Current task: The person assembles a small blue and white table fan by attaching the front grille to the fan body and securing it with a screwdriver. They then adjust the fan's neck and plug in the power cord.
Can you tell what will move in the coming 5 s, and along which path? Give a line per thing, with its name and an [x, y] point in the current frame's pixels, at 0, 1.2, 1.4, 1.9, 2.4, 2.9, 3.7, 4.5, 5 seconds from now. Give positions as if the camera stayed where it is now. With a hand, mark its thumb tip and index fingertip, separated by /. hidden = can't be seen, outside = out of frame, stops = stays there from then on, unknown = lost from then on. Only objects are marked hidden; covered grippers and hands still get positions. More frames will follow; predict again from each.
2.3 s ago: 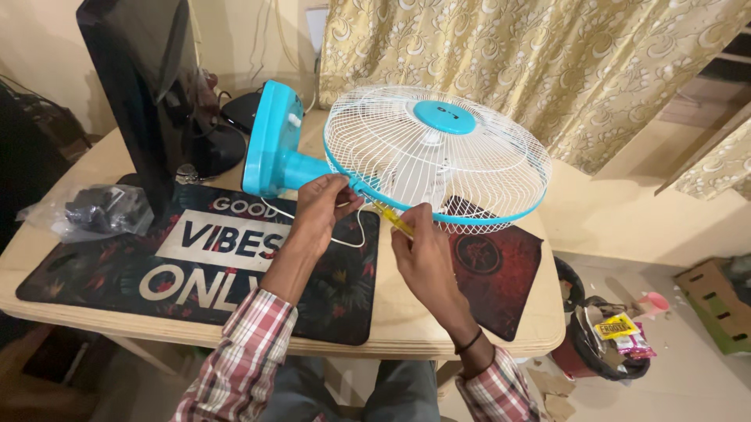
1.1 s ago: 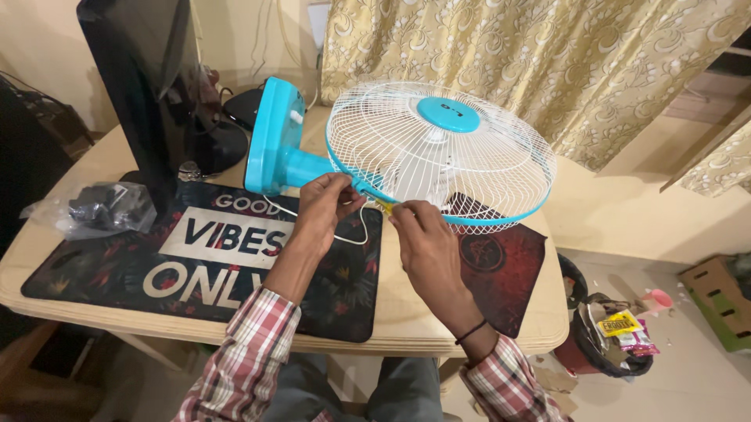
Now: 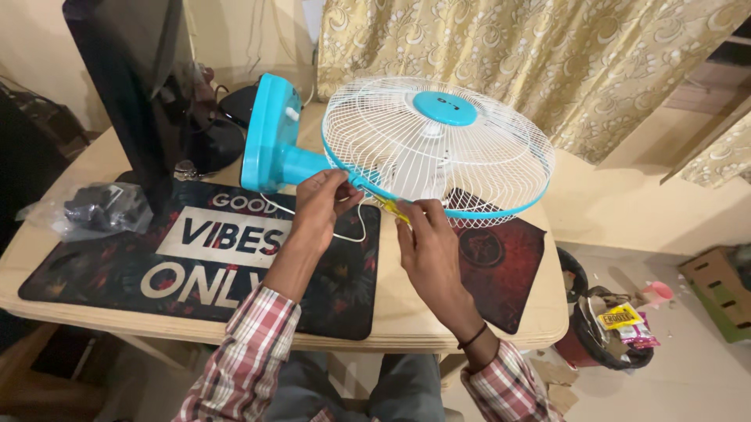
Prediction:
right hand: [398, 225]/[400, 207] [401, 229]/[405, 212] [399, 222]/[400, 206] [392, 212]/[404, 211] [413, 235]/[399, 203] [403, 219]/[401, 202] [393, 220]/[392, 205] [394, 199]/[399, 206] [405, 214]/[408, 195]

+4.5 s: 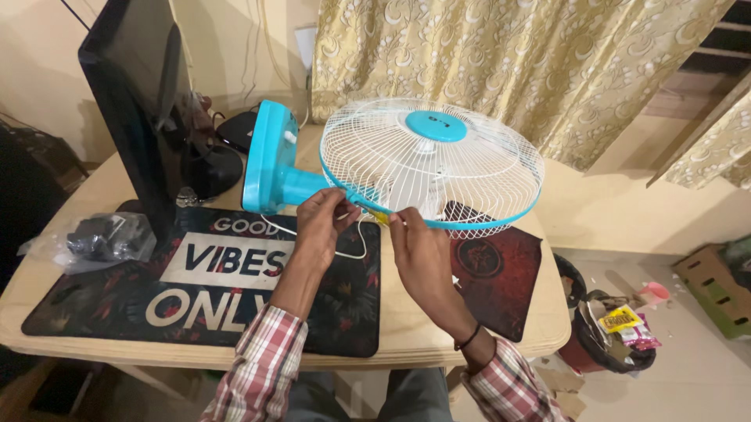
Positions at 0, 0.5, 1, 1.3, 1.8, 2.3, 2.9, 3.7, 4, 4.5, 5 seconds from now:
right hand: [392, 216]/[397, 223] [403, 230]/[405, 211] [393, 224]/[396, 219] [392, 223]/[401, 223] [407, 245]/[397, 218] [386, 228]/[395, 229] [396, 234]/[399, 220] [385, 220]/[399, 216] [392, 228]/[396, 217] [385, 217]/[391, 216] [396, 227]/[405, 217]

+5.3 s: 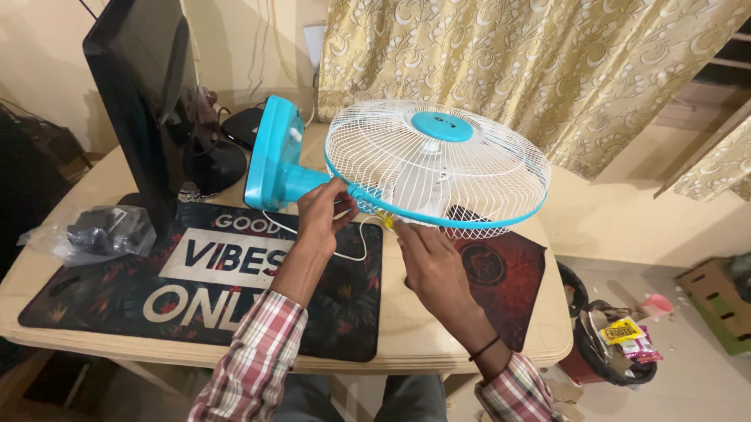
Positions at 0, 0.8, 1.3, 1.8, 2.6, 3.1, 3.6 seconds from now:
right hand: [400, 244]/[398, 222] [403, 243]/[388, 215] [388, 215]/[391, 217] [388, 236]/[404, 227] [403, 234]/[397, 206] [390, 216]/[402, 215] [405, 235]/[396, 213]

